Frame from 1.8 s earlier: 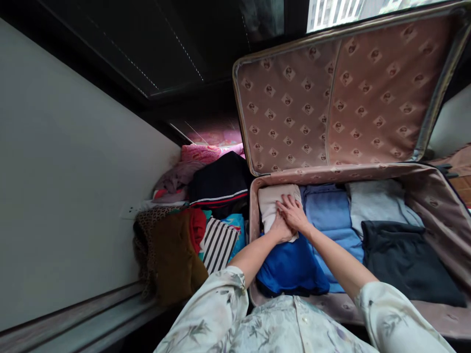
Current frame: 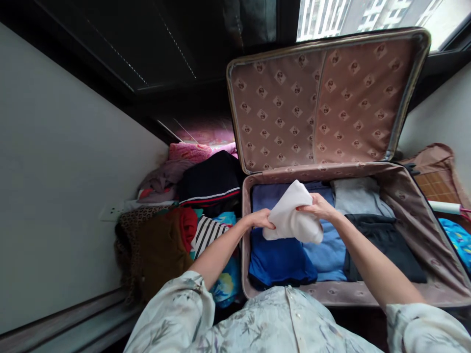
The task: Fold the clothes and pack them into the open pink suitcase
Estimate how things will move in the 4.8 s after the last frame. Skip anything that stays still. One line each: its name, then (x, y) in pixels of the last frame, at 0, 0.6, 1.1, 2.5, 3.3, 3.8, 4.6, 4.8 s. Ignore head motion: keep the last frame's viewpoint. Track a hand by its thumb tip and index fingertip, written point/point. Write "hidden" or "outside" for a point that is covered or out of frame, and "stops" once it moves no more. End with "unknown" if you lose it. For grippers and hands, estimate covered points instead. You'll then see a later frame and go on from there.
cream folded garment: (294, 215) (276, 204) stops
navy garment with red and white stripe: (210, 181) (210, 181) (210, 181) (208, 179) (187, 175) (248, 218) (340, 202) (349, 201)
left hand: (276, 220)/(278, 215) (270, 208)/(275, 196) (271, 206)/(274, 199) (227, 179)/(222, 177) (187, 179)/(186, 181) (249, 238)/(251, 215) (311, 262)/(317, 253) (320, 264)/(324, 256)
right hand: (297, 209)/(298, 207) (287, 212)/(294, 196) (286, 212)/(288, 197) (294, 232)/(291, 226) (290, 231)/(288, 225) (241, 236)/(252, 201) (364, 202)/(358, 197) (377, 196)/(377, 192)

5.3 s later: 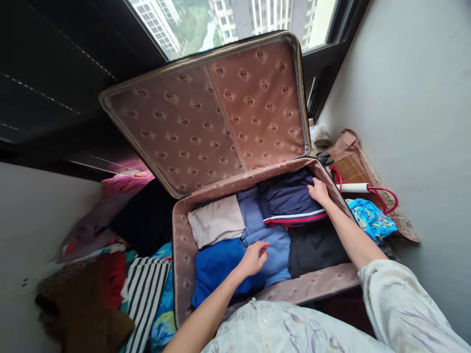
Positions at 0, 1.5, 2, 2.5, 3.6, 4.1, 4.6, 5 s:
large navy jacket: (144, 218) (144, 218) (151, 215) (153, 212) (95, 231) (183, 247) (272, 262) (269, 258)
left hand: (265, 255)/(271, 247) (200, 231)/(205, 224) (137, 222)/(128, 230) (144, 223)/(133, 226) (60, 246)/(71, 240) unknown

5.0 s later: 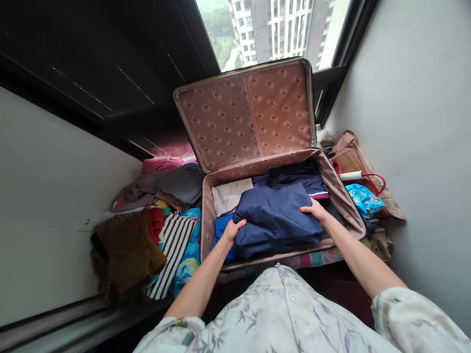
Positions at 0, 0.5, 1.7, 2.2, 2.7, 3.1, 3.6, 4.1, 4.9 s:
large navy jacket: (277, 218) (292, 211) (264, 216) (256, 213) (257, 216) (253, 213) (248, 204) (248, 202) (249, 198)
left hand: (250, 222)/(248, 216) (264, 222)/(263, 221) unknown
right hand: (300, 210)/(300, 199) (314, 201)/(310, 188) (265, 245)/(263, 246) (274, 250)/(272, 253) (286, 228)/(287, 224) (269, 228)/(272, 218) (273, 214)/(273, 210) (260, 218)/(261, 214) (259, 212)/(256, 198)

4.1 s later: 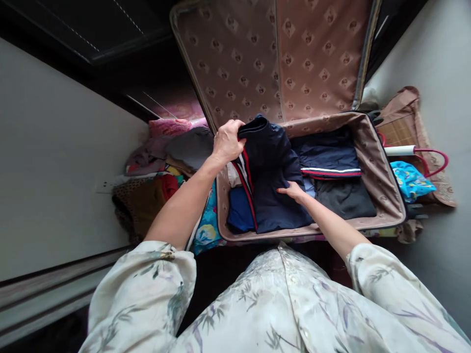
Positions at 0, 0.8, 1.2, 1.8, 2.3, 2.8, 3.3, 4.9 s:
large navy jacket: (270, 175) (270, 170) (269, 170) (270, 182) (273, 186) (274, 160) (276, 171) (334, 181)
left hand: (244, 135)/(245, 128) (245, 133)/(247, 124) (242, 134)/(246, 124) (272, 209)/(278, 204) (278, 214)/(281, 207) (250, 176)/(262, 165) (256, 187)/(260, 178) (311, 201)/(304, 190)
right hand: (278, 191)/(278, 187) (276, 185)/(272, 170) (271, 176)/(266, 164) unknown

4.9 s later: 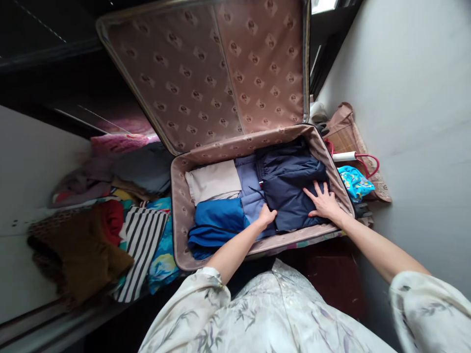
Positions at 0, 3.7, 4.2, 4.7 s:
large navy jacket: (294, 191) (300, 201) stops
left hand: (278, 213)/(271, 201) (132, 171)/(133, 173) (133, 177)/(123, 180) unknown
right hand: (311, 215)/(305, 190) (231, 248)/(220, 236) stops

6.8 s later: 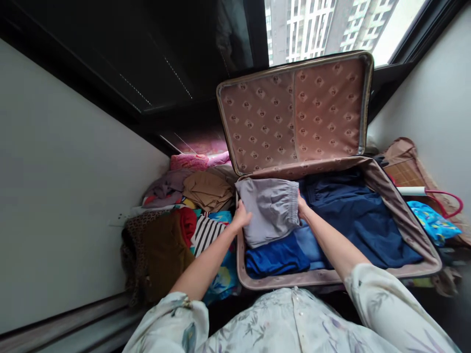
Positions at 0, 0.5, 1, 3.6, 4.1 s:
left hand: (253, 214)/(247, 199) (267, 200)/(262, 188) (268, 201)/(264, 191) unknown

